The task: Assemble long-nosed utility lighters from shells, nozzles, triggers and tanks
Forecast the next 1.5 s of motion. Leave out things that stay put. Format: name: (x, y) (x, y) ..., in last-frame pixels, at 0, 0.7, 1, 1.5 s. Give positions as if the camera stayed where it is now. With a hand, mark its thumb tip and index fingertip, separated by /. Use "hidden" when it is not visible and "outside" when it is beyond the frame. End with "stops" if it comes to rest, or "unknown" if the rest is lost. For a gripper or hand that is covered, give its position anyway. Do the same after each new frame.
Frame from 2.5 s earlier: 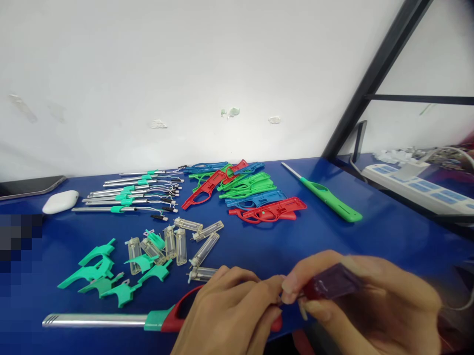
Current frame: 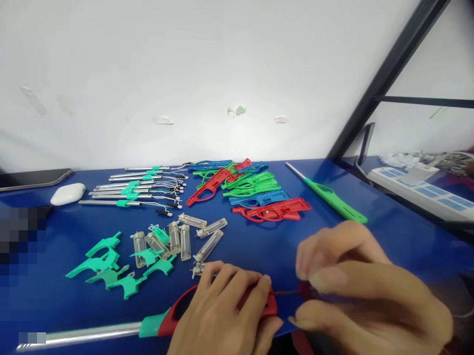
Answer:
right hand: (307, 291)/(324, 270) (321, 299)/(305, 281) (310, 286)/(298, 273) (306, 293)/(320, 277)

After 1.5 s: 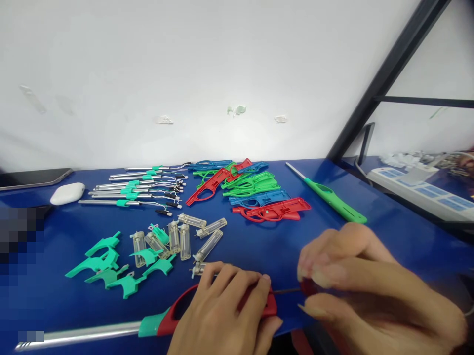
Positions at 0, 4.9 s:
screwdriver with translucent purple and red handle: (311, 287) (283, 312)
assembled red utility lighter: (179, 318) (359, 207)
red lighter shell half: (276, 208) (234, 300)
metal nozzle with green collar and wires: (123, 202) (97, 199)
left hand: (271, 305)/(276, 284) (99, 219)/(114, 214)
right hand: (305, 293)/(319, 277) (245, 319)/(239, 306)

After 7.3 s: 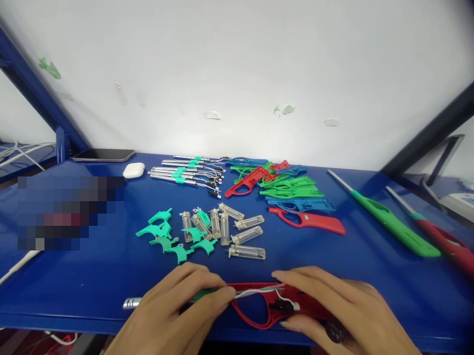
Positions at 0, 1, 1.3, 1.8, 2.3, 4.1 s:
screwdriver with translucent purple and red handle: (335, 329) (335, 331) (335, 329) (336, 331) (339, 335) (346, 354)
green plastic trigger: (204, 246) (204, 246) (204, 246) (209, 248) (259, 300) (268, 310)
left hand: (227, 312)/(234, 284) (199, 295)/(229, 285) (201, 263)/(213, 253) (191, 241)/(201, 250) (226, 299)/(248, 290) (233, 291)/(251, 309)
right hand: (286, 317)/(276, 281) (288, 314)/(286, 306) (288, 314)/(286, 306) (289, 308)/(286, 307) (293, 309)/(284, 300) (298, 324)/(285, 320)

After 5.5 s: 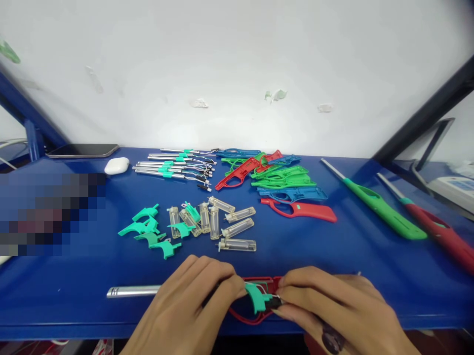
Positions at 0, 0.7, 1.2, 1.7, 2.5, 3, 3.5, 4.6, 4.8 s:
screwdriver with translucent purple and red handle: (333, 338) (331, 336) (331, 334) (331, 338) (347, 326) (345, 326) (340, 336) (316, 328) (313, 319)
red lighter shell half: (273, 295) (273, 294) (273, 293) (273, 294) (272, 291) (267, 289) (266, 288) (256, 282) (256, 281)
metal nozzle with green collar and wires: (185, 289) (185, 290) (185, 290) (182, 293) (178, 296) (176, 294) (174, 293) (164, 304) (163, 304)
left hand: (228, 302)/(242, 289) (224, 294)/(244, 284) (226, 283)/(244, 283) unknown
right hand: (289, 309)/(280, 306) (287, 308)/(279, 305) (286, 308)/(279, 304) (292, 309)/(280, 308) (299, 326)/(283, 311) (299, 316)/(271, 305) (306, 322)/(269, 305) (282, 294)/(261, 296) (281, 286)/(260, 291)

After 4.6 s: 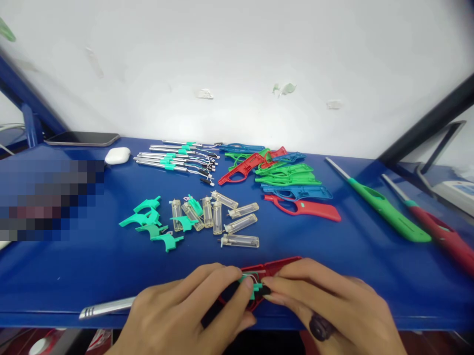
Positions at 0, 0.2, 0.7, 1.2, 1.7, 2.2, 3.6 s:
screwdriver with translucent purple and red handle: (321, 326) (316, 317) (317, 321) (319, 346) (328, 342) (323, 338) hidden
red lighter shell half: (261, 278) (260, 277) (260, 278) (261, 278) (269, 287) (266, 288) (271, 288)
metal nozzle with green collar and wires: (167, 297) (166, 296) (166, 296) (166, 296) (181, 279) stops
left hand: (251, 306)/(252, 284) (245, 301)/(253, 281) (240, 299)/(250, 285) (250, 310)/(250, 286) (242, 305)/(252, 284) (184, 280)/(213, 275) (163, 248)/(183, 235)
right hand: (287, 291)/(264, 291) (284, 283)/(262, 287) (286, 285)/(260, 284) (300, 305)/(264, 277) (295, 301)/(269, 285) (284, 300)/(260, 274) unknown

